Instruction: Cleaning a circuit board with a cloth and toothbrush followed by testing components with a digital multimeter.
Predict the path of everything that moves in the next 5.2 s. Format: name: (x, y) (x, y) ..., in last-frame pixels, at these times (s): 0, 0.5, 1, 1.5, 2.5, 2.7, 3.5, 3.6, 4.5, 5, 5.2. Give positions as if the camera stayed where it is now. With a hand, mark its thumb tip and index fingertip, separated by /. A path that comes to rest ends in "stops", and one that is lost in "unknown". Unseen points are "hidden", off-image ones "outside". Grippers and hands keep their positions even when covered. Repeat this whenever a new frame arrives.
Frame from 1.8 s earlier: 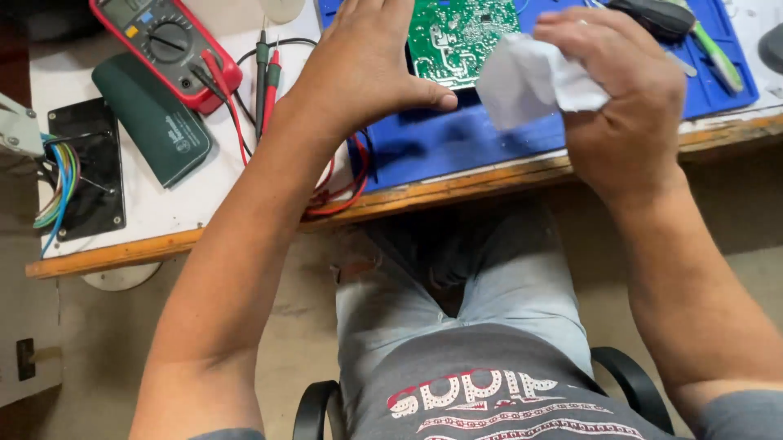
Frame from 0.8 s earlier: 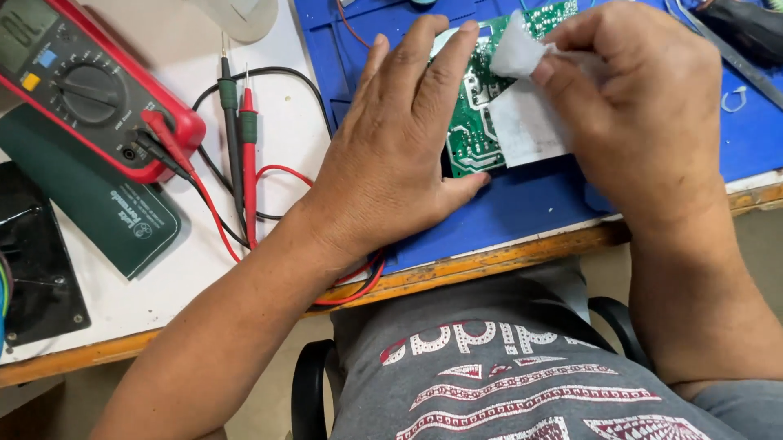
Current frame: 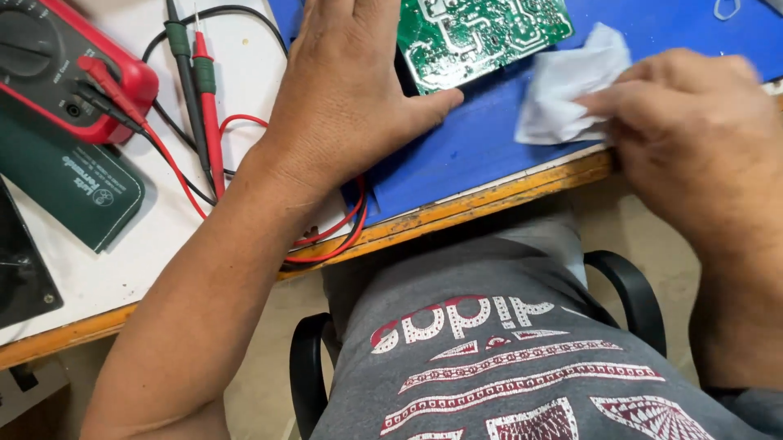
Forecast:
white cloth: (569, 88) (439, 142) (490, 8) (457, 4) outside outside (467, 40) outside outside (604, 30) (611, 58)
left hand: (454, 96)/outside (450, 97)/outside (433, 111)/outside (442, 112)/outside (442, 117)/outside (444, 120)/outside (440, 116)/outside (443, 121)/outside (448, 127)/outside stops
right hand: (604, 104)/(587, 100) (433, 181)/(417, 174) (476, 72)/(461, 48) (476, 51)/(470, 37) outside outside (520, 64)/(487, 53) (564, 3)/outside (513, 0)/outside (621, 1)/outside (626, 96)/(618, 45)

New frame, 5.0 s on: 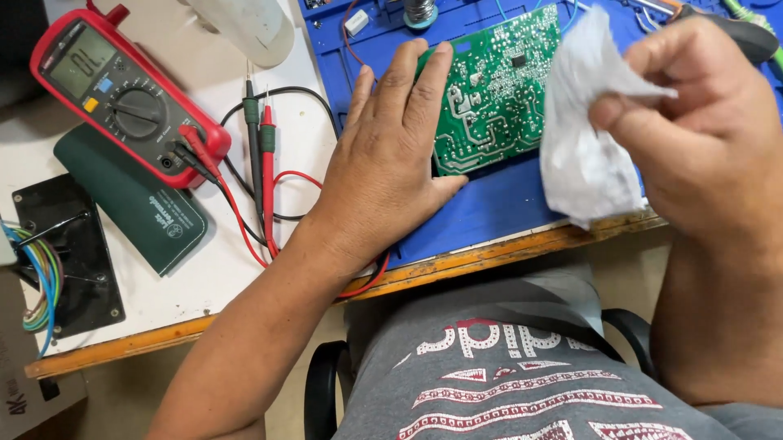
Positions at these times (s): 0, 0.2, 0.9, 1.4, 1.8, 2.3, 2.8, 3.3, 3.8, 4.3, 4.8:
white cloth: (585, 122) (595, 138) (482, 103) (498, 106) (512, 121) (685, 78) (712, 75) (683, 104) outside (592, 264) (539, 218)
left hand: (462, 184)/(445, 52) (461, 184)/(447, 53) (456, 180)/(450, 55) (449, 173)/(447, 54) (451, 175)/(444, 53) (455, 171)/(445, 37) (467, 169)/(456, 34) (465, 123)/(471, 101) (530, 343)/(538, 314) (593, 238)/(604, 233) (546, 223)/(544, 184)
right hand: (598, 103)/(625, 83) (607, 169)/(600, 128) (485, 118)/(493, 112) (493, 121)/(503, 119) (514, 144)/(518, 138) (680, 80)/(690, 72) (690, 100)/(708, 100) (689, 121)/(684, 99) outside/(750, 291) (736, 182)/(737, 170) (771, 62)/(774, 45)

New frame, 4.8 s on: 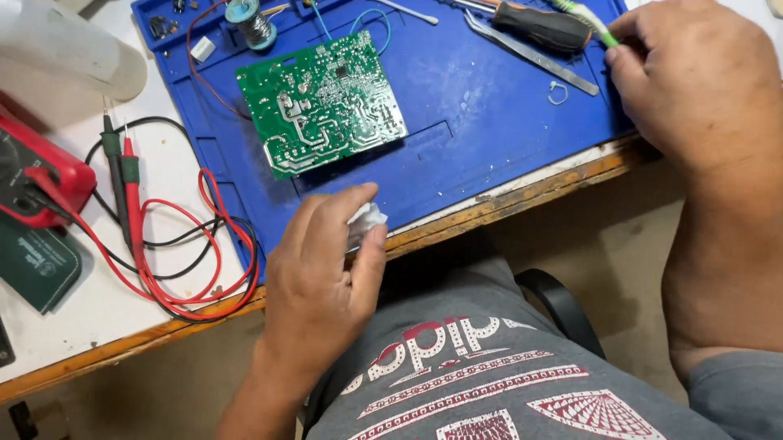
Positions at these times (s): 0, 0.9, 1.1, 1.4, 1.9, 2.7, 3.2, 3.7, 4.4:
white cloth: (366, 224) (341, 222) (339, 220) (338, 218) (321, 226) (256, 314) (332, 206) (519, 127) hidden
green and white toothbrush: (590, 21) (615, 139) (515, 233) (470, 244) (411, 288) (333, 205) (434, 179) (564, 82) (593, 38)
left hand: (375, 228)/(365, 191) (325, 244)/(333, 211) (325, 243)/(328, 214) (319, 244)/(317, 219) (289, 263)/(286, 236) (202, 328)/(217, 300) (314, 252)/(306, 207) (536, 181)/(529, 189) unknown
right hand: (617, 45)/(619, 29) (669, 173)/(648, 156) (603, 214)/(575, 201) (555, 222)/(528, 210) (497, 246)/(466, 241) (417, 236)/(388, 225) (507, 196)/(489, 180) (597, 86)/(580, 83) (624, 86)/(604, 68)

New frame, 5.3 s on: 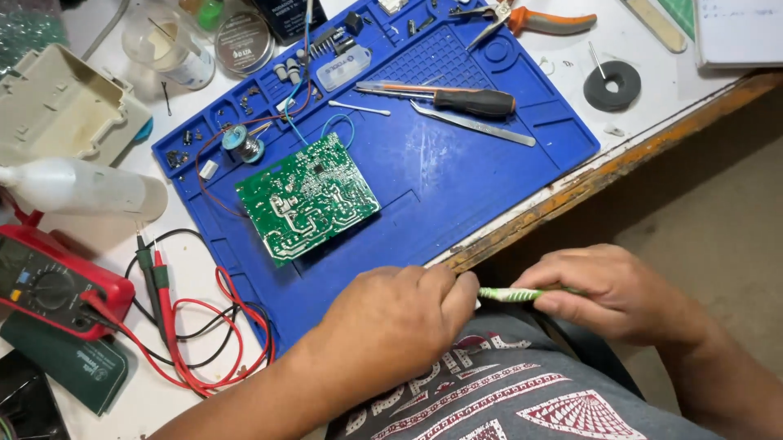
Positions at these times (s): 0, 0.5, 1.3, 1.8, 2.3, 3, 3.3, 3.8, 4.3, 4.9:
white cloth: (475, 302) (447, 327) (388, 256) (464, 60) (391, 177) (391, 177) (410, 100) (399, 94) (399, 94) hidden
green and white toothbrush: (508, 295) (497, 313) (560, 246) (520, 96) stops
left hand: (457, 308)/(458, 291) (438, 334)/(456, 294) (377, 268)/(392, 230) (468, 88)/(457, 19) (462, 310)/(453, 264) (399, 399)/(396, 370) outside/(334, 412) (291, 324)/(257, 279) (292, 262)/(279, 247) (289, 263)/(274, 251)
right hand: (540, 304)/(516, 293) (523, 321)/(515, 303) (598, 261)/(585, 252) (599, 61)/(605, 50) (613, 38)/(619, 44) (475, 190)/(474, 175) (424, 104)/(443, 97) (387, 190)/(381, 173) (379, 182)/(376, 181) (378, 181)/(377, 182)

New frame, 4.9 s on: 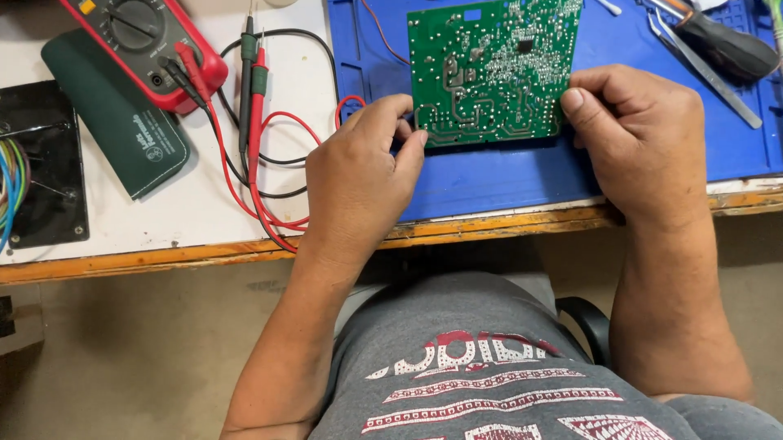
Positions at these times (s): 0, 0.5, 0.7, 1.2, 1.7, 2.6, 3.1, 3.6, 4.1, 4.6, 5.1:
green circuit board: (492, 73) (491, 75) (492, 74) (491, 75) (491, 81) (494, 83) (498, 89) (495, 89) (501, 93) stops
red test probe: (257, 98) (257, 98) (257, 98) (257, 98) (257, 98) (257, 98) (257, 98) (257, 98) (257, 98) (284, 65) (409, 170)
black test probe: (246, 71) (246, 71) (246, 71) (246, 71) (246, 71) (246, 71) (246, 71) (246, 71) (246, 71) (266, 36) (382, 167)
left hand: (417, 139)/(411, 116) (431, 144)/(415, 115) (434, 149)/(416, 115) (435, 153)/(420, 112) (441, 153)/(418, 115) (443, 151)/(423, 111) (441, 145)/(424, 121) (431, 138)/(422, 117) (322, 124)/(294, 111) (265, 135)/(267, 123) (222, 179)/(210, 127)
right hand: (568, 92)/(560, 94) (573, 88)/(558, 91) (573, 88)/(558, 91) (575, 90)/(557, 91) (574, 89)/(557, 85) (571, 91)/(558, 79) (573, 86)/(567, 96) (574, 87)/(567, 100) (606, 94)/(592, 86) (550, 153)/(549, 102) (376, 222)/(366, 178)

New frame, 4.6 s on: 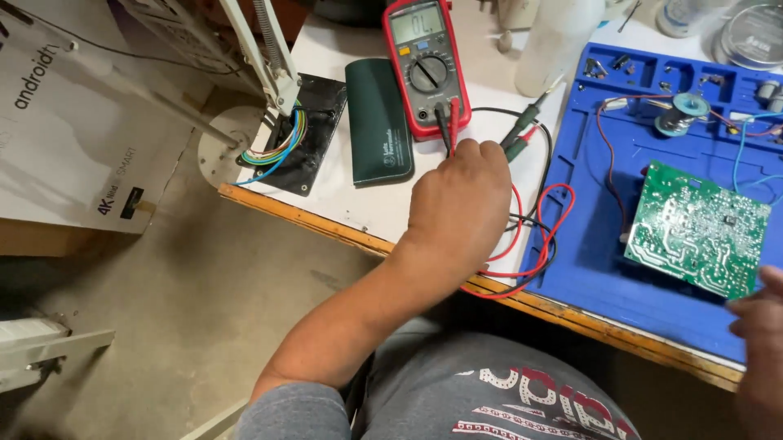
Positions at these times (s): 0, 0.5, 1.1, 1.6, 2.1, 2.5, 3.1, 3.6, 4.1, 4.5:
red digital multimeter: (426, 66) (426, 66) (425, 69) (429, 74) (435, 77) (459, 93) stops
red test probe: (516, 147) (595, 269) (589, 267) (601, 280) (612, 288) (599, 267) (605, 287) (601, 284) (590, 267) (618, 306)
black test probe: (520, 126) (576, 258) (565, 254) (574, 264) (584, 273) (573, 254) (576, 273) (573, 270) (563, 255) (605, 269)
left hand: (473, 188)/(484, 182) (486, 228)/(483, 186) (414, 99)/(410, 86) (416, 81)/(397, 48) (423, 91)/(410, 26) (446, 106)/(439, 58) (405, 85)/(429, 75) (420, 79)/(413, 90) (421, 77)/(431, 74) (579, 277)/(609, 254)
right hand: (718, 307)/(736, 266) (548, 296)/(550, 258) (553, 293)/(545, 265) (570, 308)/(553, 274) (577, 319)/(561, 283) (566, 284)/(556, 272) (573, 317)/(561, 286) (572, 311)/(561, 279) (555, 285)/(548, 269) (571, 337)/(585, 302)

